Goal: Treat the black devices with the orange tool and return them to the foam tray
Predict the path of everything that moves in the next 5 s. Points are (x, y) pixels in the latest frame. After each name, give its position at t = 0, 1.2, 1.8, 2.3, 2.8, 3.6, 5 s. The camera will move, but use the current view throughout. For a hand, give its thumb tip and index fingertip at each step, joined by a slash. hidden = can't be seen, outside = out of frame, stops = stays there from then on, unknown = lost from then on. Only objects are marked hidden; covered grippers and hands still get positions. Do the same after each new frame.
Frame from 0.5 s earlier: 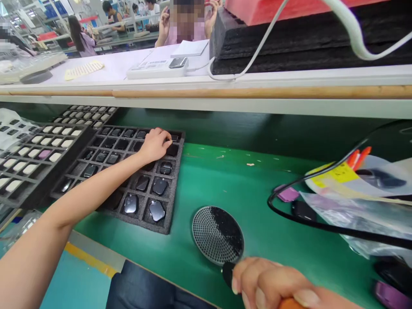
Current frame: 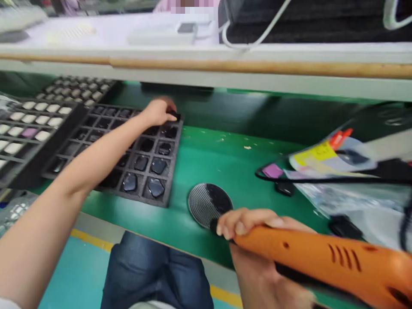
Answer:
orange electric screwdriver: (322, 257) (254, 226) (225, 230) (218, 231) (228, 240) (202, 228) (242, 233)
black smartwatch body: (173, 113) (178, 231) (179, 233) stops
left hand: (180, 121)/(176, 113) (182, 238)/(187, 231) (182, 237)/(190, 233) (182, 238)/(190, 233) (184, 239)/(191, 232) (184, 237)/(189, 233) (185, 244)/(192, 234)
right hand: (320, 300)/(279, 228) (275, 251)/(240, 208) (226, 254)/(228, 220) (237, 233)/(206, 234) (234, 241)/(220, 246) (219, 230)/(195, 219) (258, 255)/(243, 220)

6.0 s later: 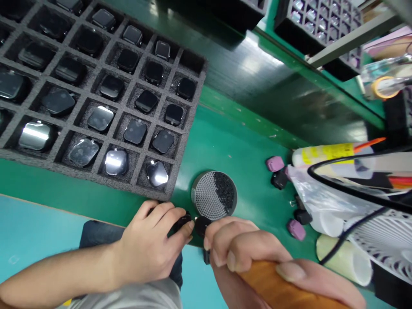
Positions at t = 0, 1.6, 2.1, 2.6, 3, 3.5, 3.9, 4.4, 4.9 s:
orange electric screwdriver: (283, 288) (327, 300) (301, 299) (276, 297) (387, 305) (375, 290) outside (313, 289) hidden
left hand: (184, 235)/(191, 224) (177, 234)/(190, 226) (178, 233)/(190, 224) (177, 233)/(190, 225) (173, 227)/(192, 222) (186, 237)/(189, 222) (185, 236)/(192, 224) stops
right hand: outside/(287, 277) outside/(322, 284) unknown

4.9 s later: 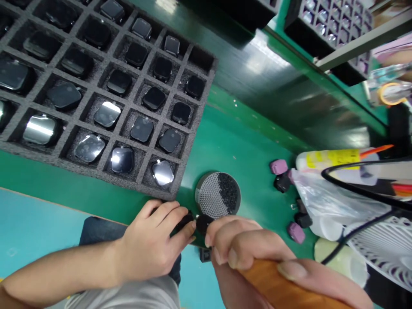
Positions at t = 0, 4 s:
black smartwatch body: (182, 223) (201, 58)
black smartwatch body: (172, 45) (168, 216)
left hand: (188, 234)/(193, 224) (187, 223)/(194, 221)

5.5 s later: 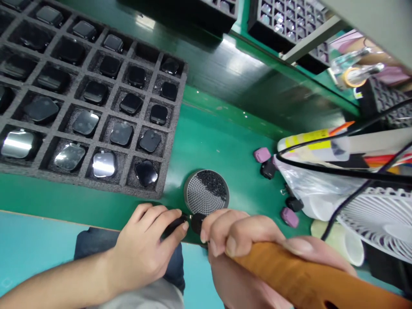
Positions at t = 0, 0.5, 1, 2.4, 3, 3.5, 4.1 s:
orange electric screwdriver: (299, 276) (258, 273) (365, 299) (292, 281) (286, 280) (267, 276) (374, 299)
left hand: (174, 234)/(186, 227) (175, 233)/(185, 227) (178, 237)/(185, 224) (189, 239)/(190, 228) (189, 239)/(190, 228) (186, 237)/(188, 228) (183, 242)/(189, 229)
right hand: (314, 299)/(294, 254) (293, 274)/(223, 267) unknown

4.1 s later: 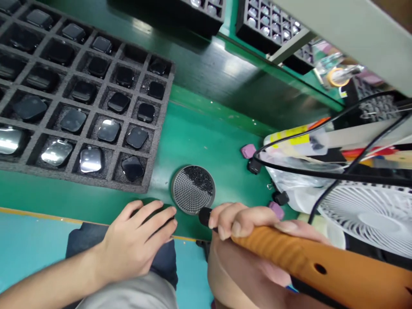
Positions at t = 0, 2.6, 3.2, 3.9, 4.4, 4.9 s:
orange electric screwdriver: (315, 264) (261, 263) (240, 256) (286, 262) (334, 268) (298, 253)
black smartwatch body: (158, 220) (163, 220) (164, 220) (167, 215) (162, 216) (166, 217)
left hand: (169, 233)/(176, 221) (168, 227)/(176, 221) (167, 225)/(177, 222) (172, 222)/(175, 215) (170, 230)/(173, 215) (171, 230)/(176, 220)
right hand: outside/(289, 231) (281, 306)/(243, 265) (273, 265)/(217, 253) unknown

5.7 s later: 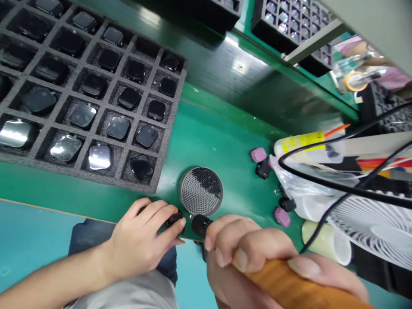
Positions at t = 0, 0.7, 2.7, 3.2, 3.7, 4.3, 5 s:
orange electric screwdriver: (293, 285) (273, 271) (323, 292) outside hidden (336, 280) (305, 297)
black smartwatch body: (172, 221) (172, 220) hidden (144, 46) stops
black smartwatch body: (113, 36) (113, 36) (113, 36) (115, 29) (122, 25) (161, 217) (168, 221)
left hand: (181, 234)/(184, 221) (181, 234)/(184, 220) (151, 123)/(173, 114) (119, 34)/(119, 25) outside (163, 227)/(173, 220) (174, 228)/(179, 225)
right hand: outside/(303, 267) (296, 302)/(284, 255) outside/(308, 265) unknown

